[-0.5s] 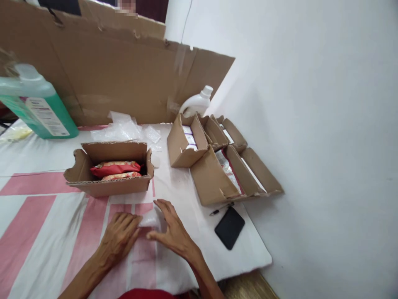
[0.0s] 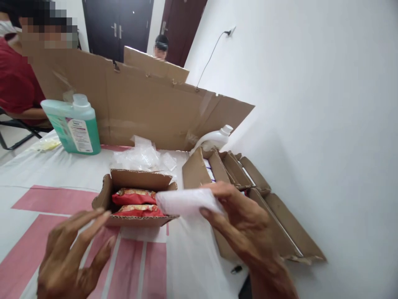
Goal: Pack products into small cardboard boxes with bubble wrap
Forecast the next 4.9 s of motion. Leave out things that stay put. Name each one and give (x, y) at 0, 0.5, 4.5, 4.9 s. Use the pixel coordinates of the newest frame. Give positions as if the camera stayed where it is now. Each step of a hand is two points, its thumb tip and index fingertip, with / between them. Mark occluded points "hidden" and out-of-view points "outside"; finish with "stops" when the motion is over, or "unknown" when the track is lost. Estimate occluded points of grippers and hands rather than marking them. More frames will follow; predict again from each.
cardboard box with red snack packets: (134, 202) (136, 207) (39, 167) (39, 167)
small roll of bubble wrap: (187, 202) (111, 201) outside outside
left hand: (111, 242)/(113, 221) (101, 232)/(108, 225) (26, 214)/outside (127, 181)/(115, 165)
right hand: (196, 209)/(197, 204) (112, 204)/(113, 201) (83, 193)/(79, 184) (167, 250)/(169, 256)

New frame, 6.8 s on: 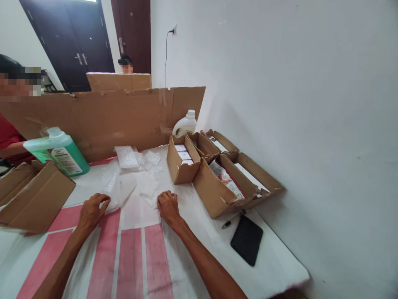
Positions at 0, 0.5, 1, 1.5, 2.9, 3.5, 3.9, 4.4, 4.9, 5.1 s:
cardboard box with white and purple packs: (183, 159) (183, 159) (183, 159) (183, 159) (178, 186) (155, 193) (135, 191) stops
bubble wrap sheet: (149, 192) (157, 204) (160, 255) (145, 251) (149, 256) (149, 256) (149, 256) (150, 254) (148, 254) (139, 261)
long bubble wrap sheet: (116, 193) (94, 203) stops
left hand: (110, 200)/(110, 200) (124, 200)/(130, 194) (154, 240)/(151, 244) (149, 227)/(146, 234) (160, 192)/(154, 184) (135, 220)/(130, 208) (118, 211)/(113, 201) (135, 263)/(129, 258) (123, 263)/(115, 260) (124, 268)/(114, 260)
right hand: (158, 202)/(156, 202) (178, 193)/(176, 193) (173, 214)/(172, 212) (165, 235)/(168, 231) (208, 197)/(196, 190) (190, 187)/(177, 181) (170, 186)/(155, 183) (172, 241)/(170, 233) (180, 239)/(186, 227) (159, 270)/(163, 249)

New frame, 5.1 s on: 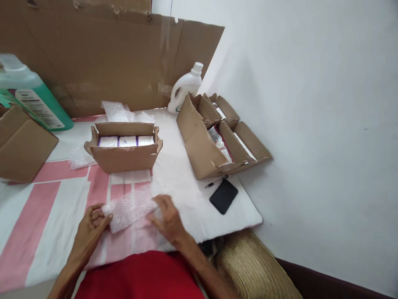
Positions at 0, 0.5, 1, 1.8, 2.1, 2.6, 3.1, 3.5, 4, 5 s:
bubble wrap sheet: (129, 208) (141, 216) (148, 209) (152, 207) (153, 212) (156, 212) (153, 202) (152, 207) (179, 158) (122, 129)
left hand: (114, 213)/(105, 207) (125, 244)/(126, 214) (140, 214)/(139, 211) (139, 223)/(150, 218) (146, 216)/(148, 215) (150, 220)/(155, 212) (149, 199)/(150, 193) (150, 209)/(148, 204) (121, 162)/(113, 142) (115, 115)/(116, 114)
right hand: (147, 215)/(151, 200) (153, 237)/(141, 234) (155, 217)/(155, 207) (158, 227)/(157, 219) (164, 217)/(162, 213) (165, 209)/(165, 203) (162, 202)/(161, 193) (158, 208)/(157, 200) (178, 150)/(181, 151) (131, 121)/(129, 122)

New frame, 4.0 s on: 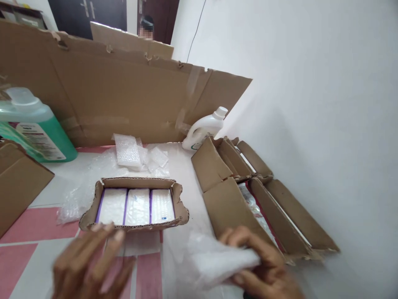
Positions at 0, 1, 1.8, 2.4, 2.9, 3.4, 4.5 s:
cardboard box with white and purple packs: (136, 208) (136, 208) (136, 208) (136, 208) (136, 208) (150, 233) outside
bubble wrap sheet: (218, 262) (135, 201) (135, 206) stops
left hand: (125, 253)/(120, 234) (130, 191)/(131, 177) (119, 192)/(120, 192) (140, 227)/(139, 220) (48, 204)/(66, 184) (86, 249)/(106, 209) outside/(71, 293)
right hand: (227, 268)/(223, 256) (153, 201)/(148, 198) (144, 199)/(154, 181) (146, 209)/(145, 213) (222, 195)/(201, 186) unknown

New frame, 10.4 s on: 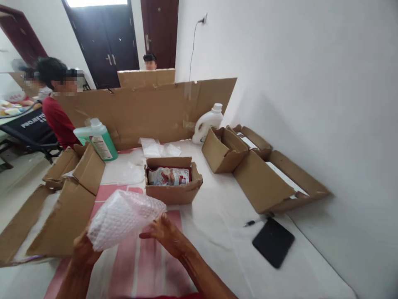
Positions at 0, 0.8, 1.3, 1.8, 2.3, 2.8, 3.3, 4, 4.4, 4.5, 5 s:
long bubble wrap sheet: (124, 216) (153, 241) (184, 245) (182, 241) (179, 241) (179, 245) (183, 245) (177, 222) (172, 242) (170, 243) (168, 241)
right hand: (159, 217)/(147, 212) (180, 255)/(178, 252) (221, 234)/(226, 232) (230, 234)/(233, 236) (229, 229)/(231, 232) (221, 230)/(226, 237) (225, 232)/(232, 243) (227, 228)/(226, 227) (226, 241)/(220, 237) (220, 241)/(223, 244) (210, 239)/(214, 233)

